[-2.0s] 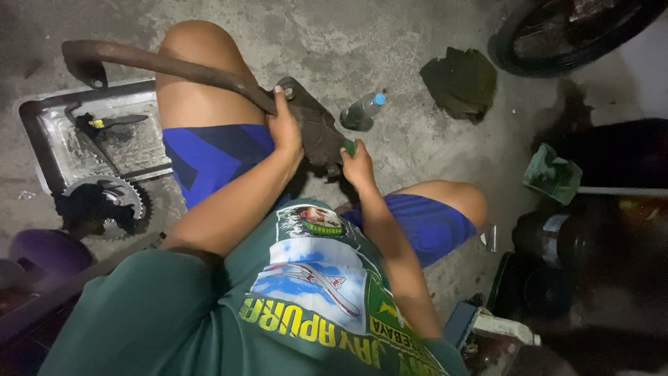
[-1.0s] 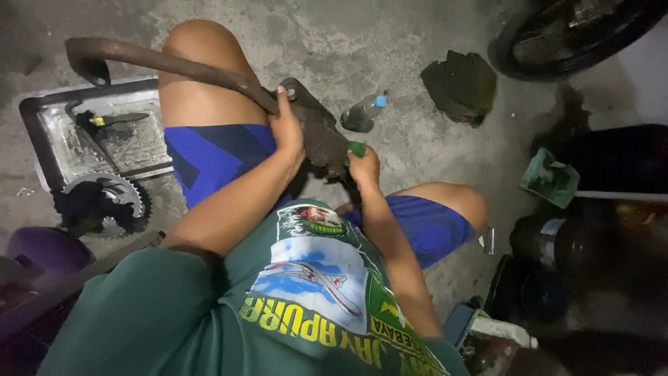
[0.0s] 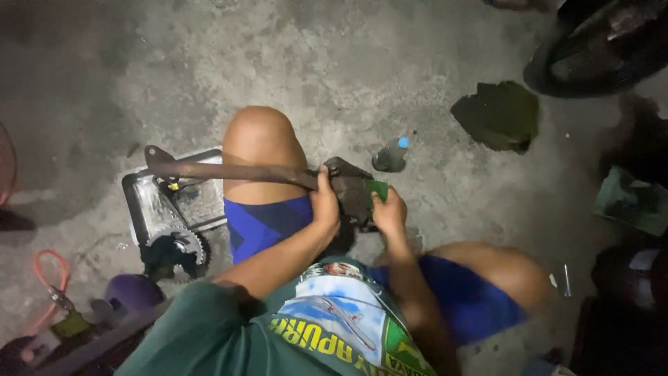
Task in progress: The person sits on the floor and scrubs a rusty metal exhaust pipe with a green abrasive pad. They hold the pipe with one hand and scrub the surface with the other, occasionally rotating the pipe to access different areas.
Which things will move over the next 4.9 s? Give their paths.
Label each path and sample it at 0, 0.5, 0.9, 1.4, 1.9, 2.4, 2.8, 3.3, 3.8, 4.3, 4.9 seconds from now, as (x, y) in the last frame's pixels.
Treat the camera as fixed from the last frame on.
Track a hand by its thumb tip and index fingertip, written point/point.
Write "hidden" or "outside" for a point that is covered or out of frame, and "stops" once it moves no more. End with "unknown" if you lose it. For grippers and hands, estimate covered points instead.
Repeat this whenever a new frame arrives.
rusty metal exhaust pipe: (349, 192) (349, 185) (347, 190) (340, 185) (331, 183) (335, 189) stops
green abrasive pad: (378, 190) (382, 177) (377, 175) (368, 180) (364, 187) (366, 190) (364, 190) (352, 188) (362, 187) stops
left hand: (327, 165)/(330, 180) (332, 156)/(330, 173) (334, 157)/(328, 176) (325, 151)/(322, 167) (313, 148)/(311, 161) (322, 154)/(312, 168) (317, 153)/(309, 166) (324, 156)/(315, 169) (323, 156)/(310, 171) (325, 155)/(315, 169) (325, 154)/(317, 167)
right hand: (376, 191)/(379, 196) (382, 177)/(385, 175) (377, 178)/(382, 172) (365, 185)/(369, 177) (364, 194)/(368, 181) (369, 195)/(368, 187) (367, 194)/(365, 184) (351, 194)/(350, 186) (366, 191)/(362, 188) (364, 201)/(369, 200) (362, 201)/(366, 199)

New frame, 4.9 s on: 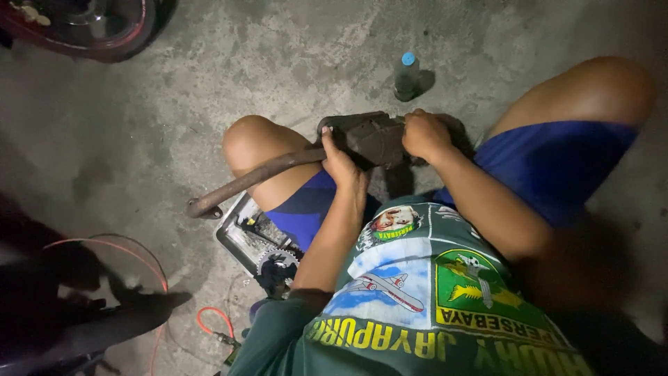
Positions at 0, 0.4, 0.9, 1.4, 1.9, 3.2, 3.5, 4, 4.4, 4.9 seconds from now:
green abrasive pad: (402, 119) (400, 119) (400, 119) (403, 116) (404, 117) (411, 120) (408, 122) (403, 126) (410, 124) (416, 123)
left hand: (325, 114)/(336, 131) (325, 115)/(335, 129) (325, 117)/(335, 132) (327, 113)/(336, 133) (328, 114)/(338, 131) (334, 135)/(347, 128) (326, 138)/(341, 131) (329, 132)/(348, 142) (327, 133)/(345, 142) (328, 132)/(343, 132)
right hand: (405, 131)/(411, 126) (410, 128)/(410, 125) (408, 131)/(409, 124) (411, 123)/(411, 120) (412, 124)/(412, 121) (422, 126)/(417, 119) (418, 139)/(411, 132) (410, 135)/(395, 120) (414, 132)/(403, 117) (416, 130)/(408, 117)

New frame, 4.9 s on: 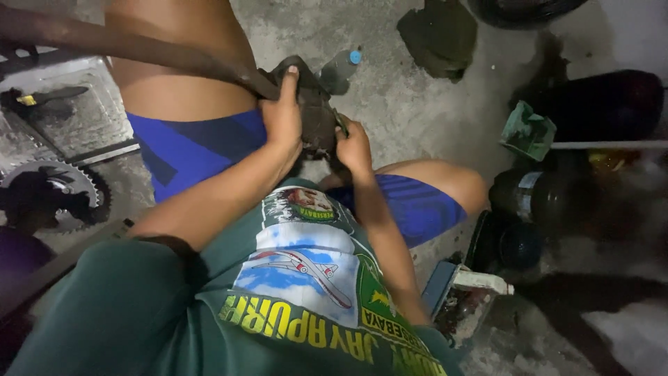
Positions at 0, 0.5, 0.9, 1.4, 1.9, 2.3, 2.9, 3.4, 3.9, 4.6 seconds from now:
left hand: (291, 73)/(296, 84) (302, 70)/(292, 92) (292, 75)/(281, 91) (289, 71)/(281, 84) (286, 71)/(277, 84) (288, 71)/(282, 88) (282, 71)/(281, 89) (278, 71)/(288, 94) (277, 69)/(283, 101) (279, 69)/(290, 90)
right hand: (339, 131)/(338, 115) (334, 125)/(334, 109) (334, 126)/(334, 115) (337, 137)/(336, 132) (331, 132)/(329, 123) (331, 131)/(329, 124) (333, 139)/(338, 134) (335, 131)/(334, 116) (340, 135)/(338, 130) (338, 130)/(339, 131)

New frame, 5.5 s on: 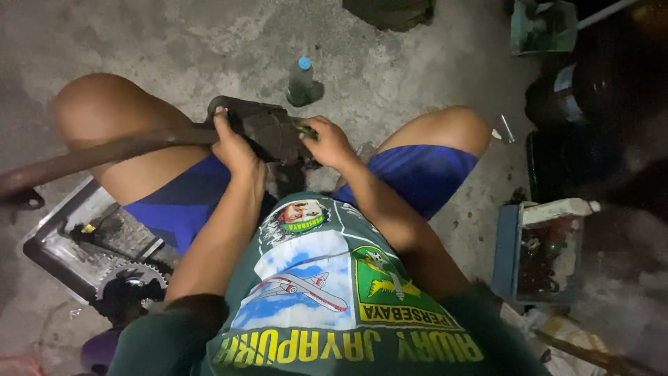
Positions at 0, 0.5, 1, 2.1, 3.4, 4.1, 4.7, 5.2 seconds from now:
right hand: (302, 134)/(302, 122) (306, 134)/(307, 125) (308, 133)/(309, 127) (306, 134)/(305, 125) (303, 137)/(311, 132) (305, 131)/(305, 127) (309, 139)/(307, 125) (318, 130)/(315, 120)

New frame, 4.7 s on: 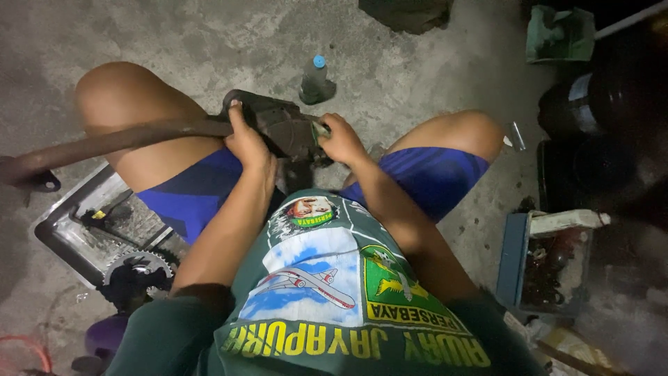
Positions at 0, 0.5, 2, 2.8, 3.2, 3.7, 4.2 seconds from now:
left hand: (235, 94)/(246, 108) (237, 95)/(246, 110) (237, 101)/(247, 110) (235, 97)/(246, 109) (235, 110)/(252, 115) (234, 110)/(253, 109) (234, 109)/(255, 126)

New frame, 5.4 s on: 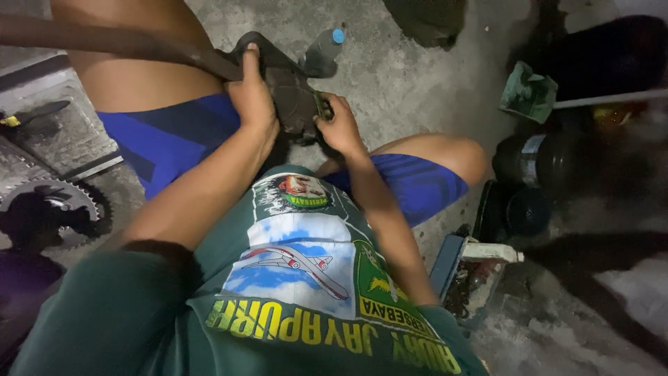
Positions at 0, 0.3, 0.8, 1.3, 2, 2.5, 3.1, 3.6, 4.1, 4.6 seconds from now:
rusty metal exhaust pipe: (283, 85) (283, 85) (283, 85) (280, 88) (288, 91) (296, 103) (295, 104) (303, 101) (290, 92) (295, 92)
green abrasive pad: (323, 106) (324, 105) (325, 108) (322, 98) (325, 103) (331, 114) (325, 108) (342, 105) (331, 97) (333, 100)
left hand: (249, 51)/(263, 66) (250, 50)/(264, 77) (248, 50)/(260, 57) (247, 36)/(249, 59) (256, 38)/(251, 60) (262, 44)/(255, 70) (266, 52)/(260, 79) (268, 56)/(267, 77) (247, 36)/(247, 58) (266, 46)/(270, 69)
right hand: (319, 120)/(320, 95) (324, 118)/(322, 95) (322, 118)/(322, 97) (323, 111)/(325, 95) (321, 111)/(323, 94) (326, 121)/(327, 104) (326, 116)/(319, 104) (340, 107)/(339, 112) (330, 106)/(330, 97) (335, 109)/(331, 95)

